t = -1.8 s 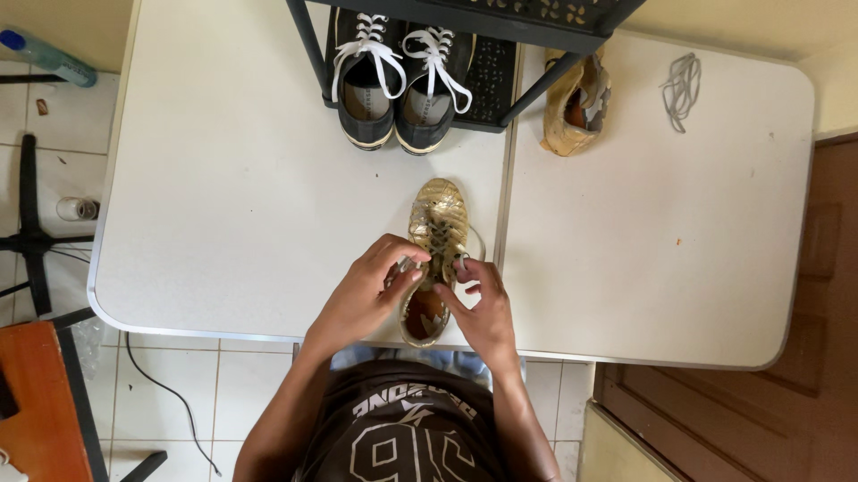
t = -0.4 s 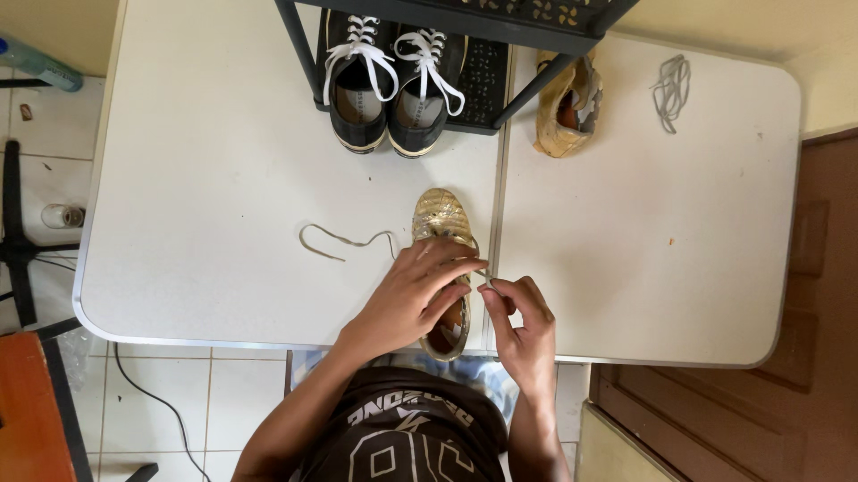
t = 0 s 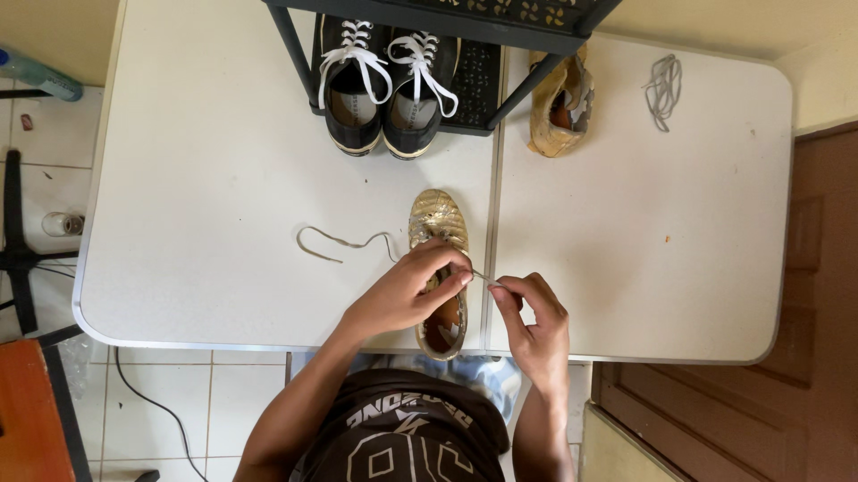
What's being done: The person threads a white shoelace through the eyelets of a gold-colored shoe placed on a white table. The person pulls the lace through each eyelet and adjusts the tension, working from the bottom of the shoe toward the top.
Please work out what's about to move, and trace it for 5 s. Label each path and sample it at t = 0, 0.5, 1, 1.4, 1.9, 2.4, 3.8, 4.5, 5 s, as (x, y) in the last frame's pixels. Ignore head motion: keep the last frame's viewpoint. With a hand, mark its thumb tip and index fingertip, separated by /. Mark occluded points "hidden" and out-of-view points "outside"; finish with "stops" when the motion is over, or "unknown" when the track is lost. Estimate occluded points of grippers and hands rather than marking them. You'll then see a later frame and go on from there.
off-white shoelace: (387, 240) (452, 258) (448, 245) (448, 253) stops
left hand: (470, 282)/(467, 275) (447, 268)/(432, 276) (464, 283)/(456, 279) (455, 282)/(444, 283) (452, 284)/(445, 288) (443, 282)/(432, 284) (441, 300)/(423, 281) (422, 291)/(419, 281) (429, 290)/(426, 282)
right hand: (495, 289)/(498, 283) (519, 277)/(519, 271) (468, 290)/(480, 267) (472, 283)/(477, 275) (472, 287)/(477, 263) (468, 287)/(467, 276) (457, 283)/(456, 272) (447, 286)/(449, 278) (446, 288)/(446, 277)

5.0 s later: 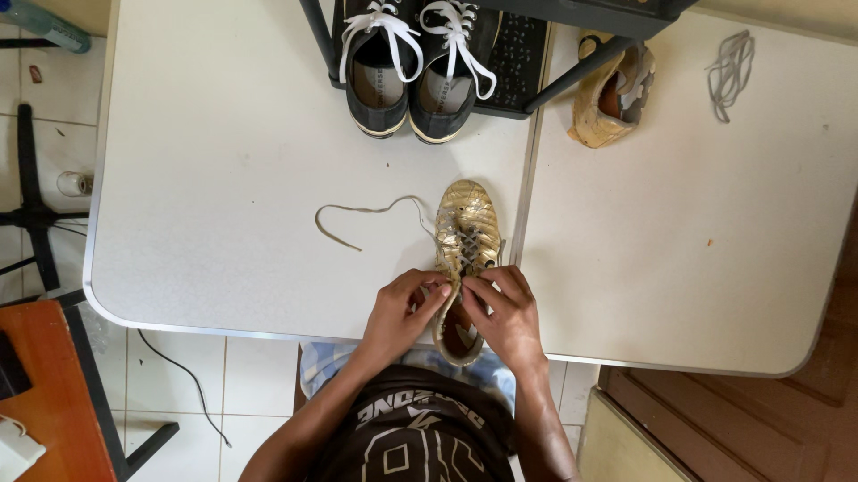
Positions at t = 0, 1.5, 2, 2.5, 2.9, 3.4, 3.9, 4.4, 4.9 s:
left hand: (447, 291)/(444, 280) (444, 325)/(448, 315) (439, 301)/(448, 309) (448, 302)/(452, 302) (454, 333)/(454, 334) (441, 308)/(446, 312) (452, 292)/(452, 302) (445, 298)/(448, 298) (448, 316)/(448, 318)
right hand: (466, 290)/(467, 279) (463, 311)/(458, 303) (457, 325)/(452, 318) (462, 323)/(450, 324) (473, 315)/(457, 314) (462, 322)/(456, 320) (454, 329)/(449, 323) (455, 331)/(451, 322) (470, 316)/(460, 306)

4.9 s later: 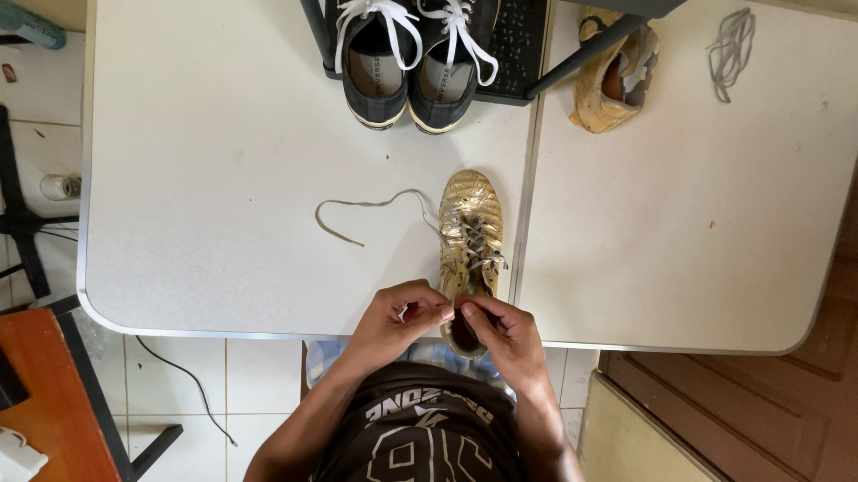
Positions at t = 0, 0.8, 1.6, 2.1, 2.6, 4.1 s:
left hand: (448, 313)/(448, 315) (437, 303)/(440, 304) (448, 300)/(449, 300) (452, 319)/(448, 320) (445, 330)/(443, 328) (444, 281)/(445, 284)
right hand: (469, 311)/(460, 301) (462, 313)/(458, 304) (461, 322)/(453, 319) (470, 305)/(458, 301) (462, 308)/(457, 302) (481, 306)/(484, 296)

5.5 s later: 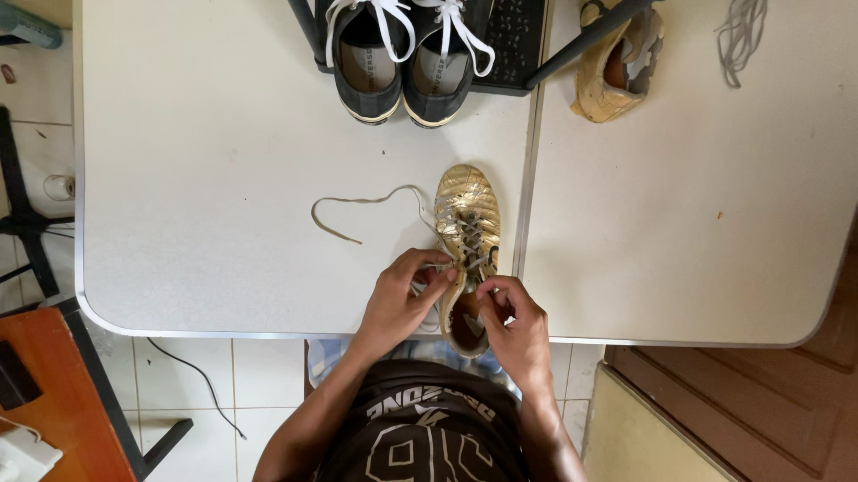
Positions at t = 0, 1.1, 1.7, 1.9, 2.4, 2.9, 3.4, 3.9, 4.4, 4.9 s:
left hand: (454, 277)/(449, 262) (439, 273)/(438, 270) (445, 274)/(447, 266) (440, 275)/(444, 268) (441, 277)/(444, 271) (435, 277)/(439, 270) (380, 263)/(382, 247) (341, 251)/(341, 230) (351, 246)/(349, 235) (394, 246)/(391, 237)
right hand: (482, 297)/(482, 286) (466, 297)/(475, 285) (467, 297)/(475, 285) (467, 297)/(475, 286) (467, 294)/(475, 284) (466, 294)/(474, 285) (470, 290)/(478, 284) (463, 299)/(469, 292) (428, 293)/(434, 286) (480, 285)/(487, 279)

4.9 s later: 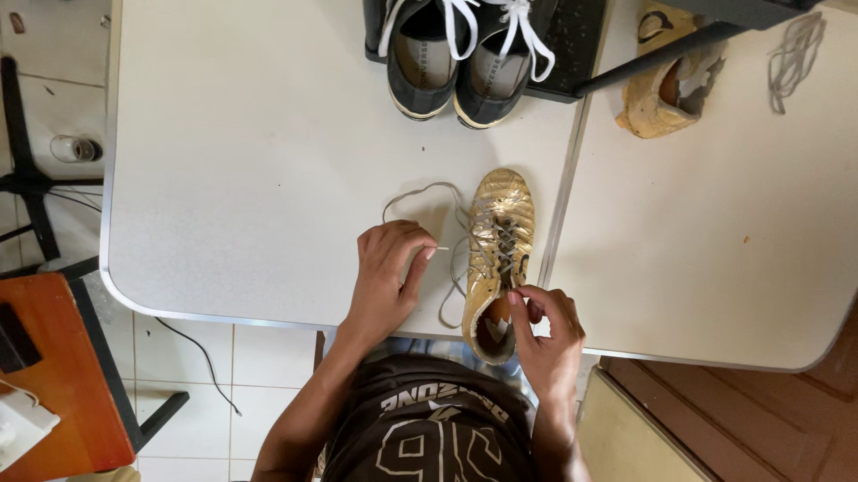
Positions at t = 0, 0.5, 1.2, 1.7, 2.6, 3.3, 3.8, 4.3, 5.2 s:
gold shoe: (499, 264) (527, 268) stops
off-white shoelace: (504, 246) (542, 250) (533, 248) (527, 253) stops
left hand: (434, 251)/(432, 243) (530, 277)/(530, 268) (525, 289)/(525, 275) (481, 264)/(482, 257) (493, 273)/(498, 257) (486, 266)/(473, 271) (499, 277)/(479, 280) (483, 259)/(466, 266) (523, 305)/(491, 271)
right hand: (513, 298)/(521, 292) (534, 304)/(554, 286) (541, 297)/(551, 283) (535, 299)/(549, 282) (530, 296)/(541, 273) (530, 297)/(545, 274) (530, 298)/(540, 266) (529, 298)/(540, 270) (535, 293)/(535, 286)

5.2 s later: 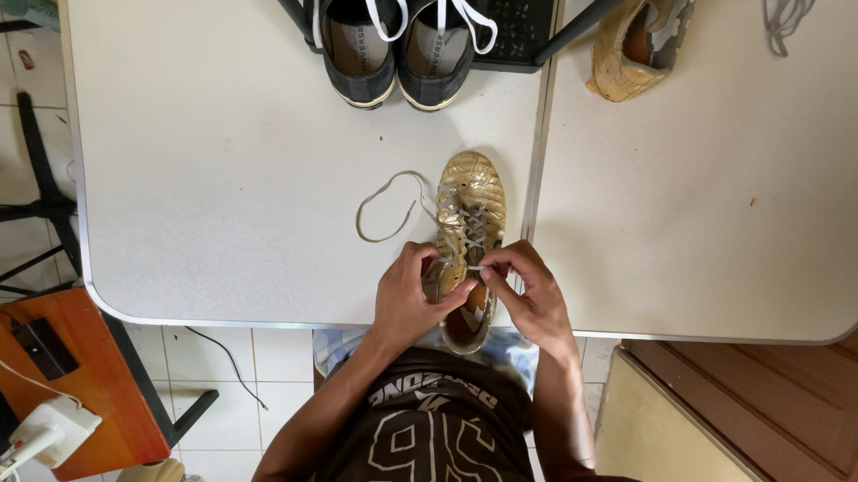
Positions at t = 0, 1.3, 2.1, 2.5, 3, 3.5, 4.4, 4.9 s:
left hand: (474, 286)/(436, 254) (464, 282)/(438, 269) stops
right hand: (484, 274)/(484, 266) (488, 273)/(489, 261) (514, 266)/(514, 255) (478, 276)/(479, 266) (510, 273)/(512, 267) (485, 278)/(492, 258) (498, 276)/(501, 269) (522, 268)/(523, 258)

